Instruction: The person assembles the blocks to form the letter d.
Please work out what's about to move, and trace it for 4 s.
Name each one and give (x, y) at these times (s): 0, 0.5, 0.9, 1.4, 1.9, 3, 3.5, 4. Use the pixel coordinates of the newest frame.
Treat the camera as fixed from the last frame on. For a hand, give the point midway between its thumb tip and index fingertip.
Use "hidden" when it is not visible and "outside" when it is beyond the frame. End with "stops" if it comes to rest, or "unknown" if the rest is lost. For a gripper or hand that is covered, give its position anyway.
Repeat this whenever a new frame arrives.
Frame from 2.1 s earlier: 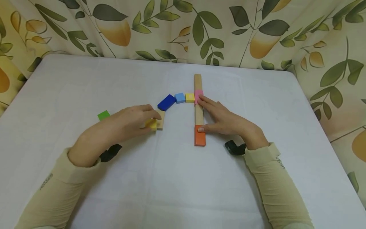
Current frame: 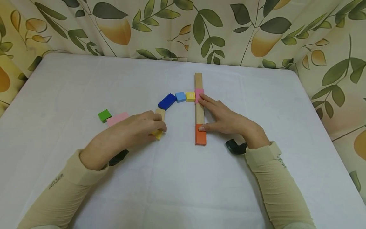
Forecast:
light pink rectangular block: (117, 119) (117, 119) (119, 119) (121, 119) (122, 118) (129, 120) (131, 119) (143, 116)
left hand: (165, 137) (167, 135) (162, 124) (141, 112) (134, 118) (135, 121) (140, 119) (149, 116)

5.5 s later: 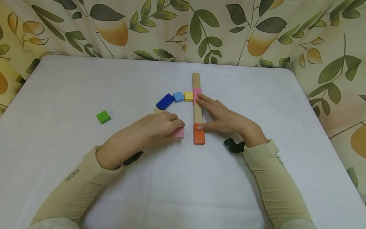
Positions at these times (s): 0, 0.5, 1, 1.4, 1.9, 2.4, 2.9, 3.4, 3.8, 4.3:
left hand: (186, 132) (187, 136) (182, 136) (175, 134) (175, 134) (174, 133) (174, 133) (172, 131) (173, 129) (151, 118)

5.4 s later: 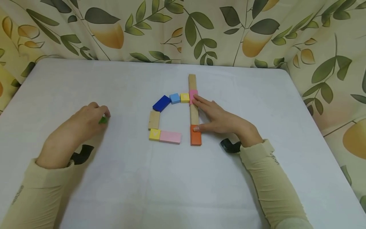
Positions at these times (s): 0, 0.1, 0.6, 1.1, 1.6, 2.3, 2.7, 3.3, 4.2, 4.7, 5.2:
small green square block: (103, 120) (103, 119) (103, 119) (104, 118) (114, 115) (140, 113) (156, 115) (178, 125) (189, 139) stops
left hand: (114, 122) (113, 122) (113, 120) (114, 119) (126, 115) (151, 115) (168, 118) (187, 124) (198, 137) stops

